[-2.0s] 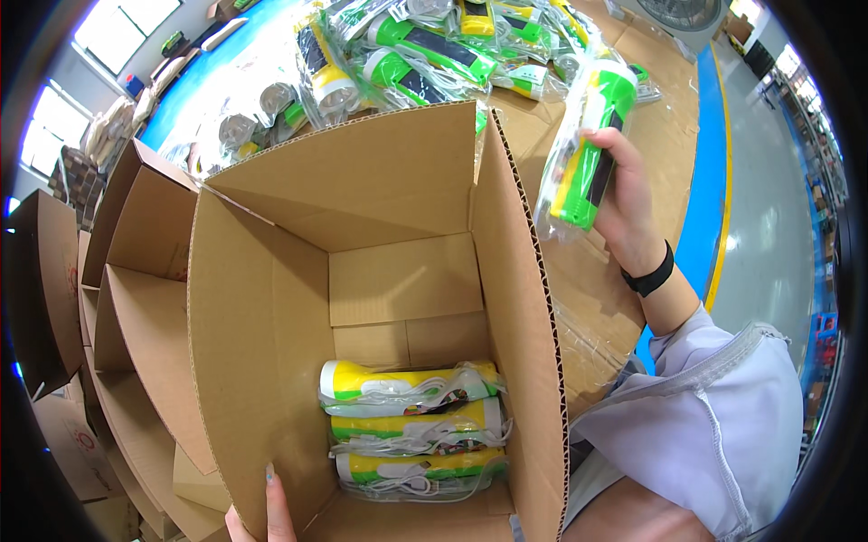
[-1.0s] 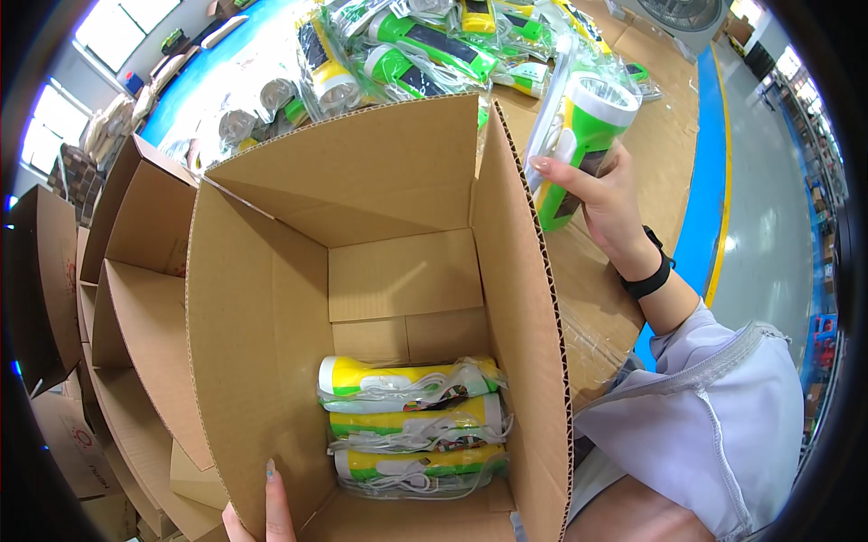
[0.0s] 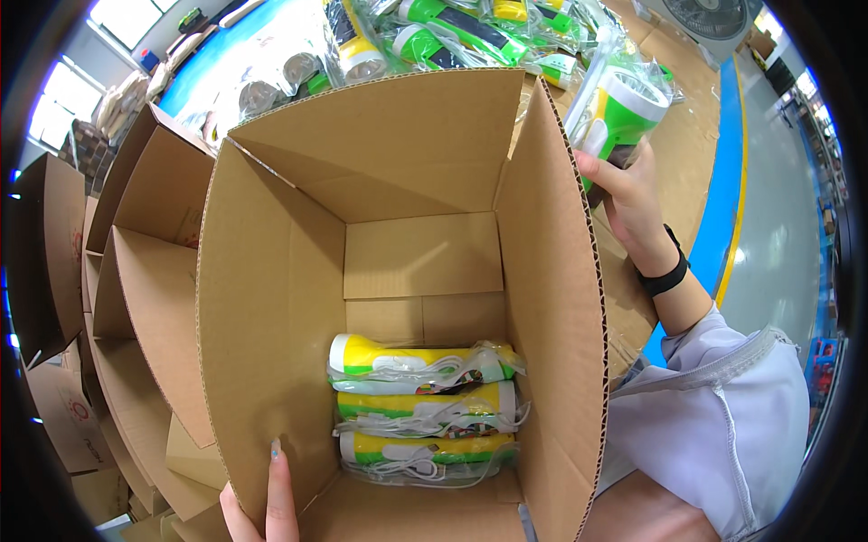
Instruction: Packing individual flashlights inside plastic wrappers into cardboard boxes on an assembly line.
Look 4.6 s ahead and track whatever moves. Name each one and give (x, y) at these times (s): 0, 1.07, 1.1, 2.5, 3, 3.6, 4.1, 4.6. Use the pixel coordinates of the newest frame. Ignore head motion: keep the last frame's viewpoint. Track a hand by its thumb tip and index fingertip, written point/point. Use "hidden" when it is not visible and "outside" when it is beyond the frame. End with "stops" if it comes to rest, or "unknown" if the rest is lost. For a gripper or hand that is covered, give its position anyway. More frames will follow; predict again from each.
green flashlight in plastic wrapper: (612, 133) (588, 126) (587, 126) (603, 159) (580, 153) (608, 158) (600, 164) (619, 127)
open cardboard box: (411, 301) (408, 301) (408, 302) (406, 314) (408, 317) (404, 325) (404, 343) (378, 367)
left hand: (313, 512)/(280, 452) (311, 514)/(282, 454) (311, 514)/(282, 454) (330, 515)/(288, 455) (332, 515)/(286, 456) (329, 513)/(285, 452) (333, 513)/(286, 454) (322, 512)/(289, 455)
right hand: (573, 157)/(588, 113) (574, 149)/(556, 141) (574, 150)/(556, 141) (568, 149)/(559, 139) (601, 190)/(580, 130) (628, 136)/(612, 105) (573, 200)/(564, 117) (633, 181)/(589, 121)

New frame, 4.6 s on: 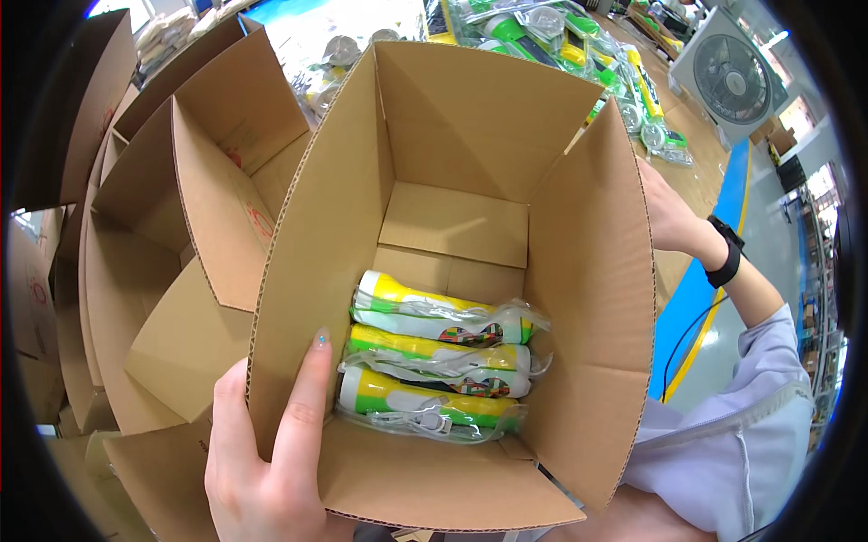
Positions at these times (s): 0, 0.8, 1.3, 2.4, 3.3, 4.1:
green flashlight in plastic wrapper: (642, 158) (700, 63) (504, 240) (435, 256) (439, 311) (454, 300)
open cardboard box: (445, 271) (431, 303) (389, 339) (397, 320) (435, 304) (471, 279)
left hand: (315, 448)/(323, 346) (321, 449)/(320, 349) (325, 452)/(295, 348) (315, 435)/(283, 346) (297, 458)/(292, 369) (305, 471)/(296, 367)
right hand: (639, 216)/(614, 157) (714, 87)/(697, 44) (502, 251)/(521, 183) (501, 257)/(452, 224) (517, 327)/(488, 284) (579, 123)/(589, 94)

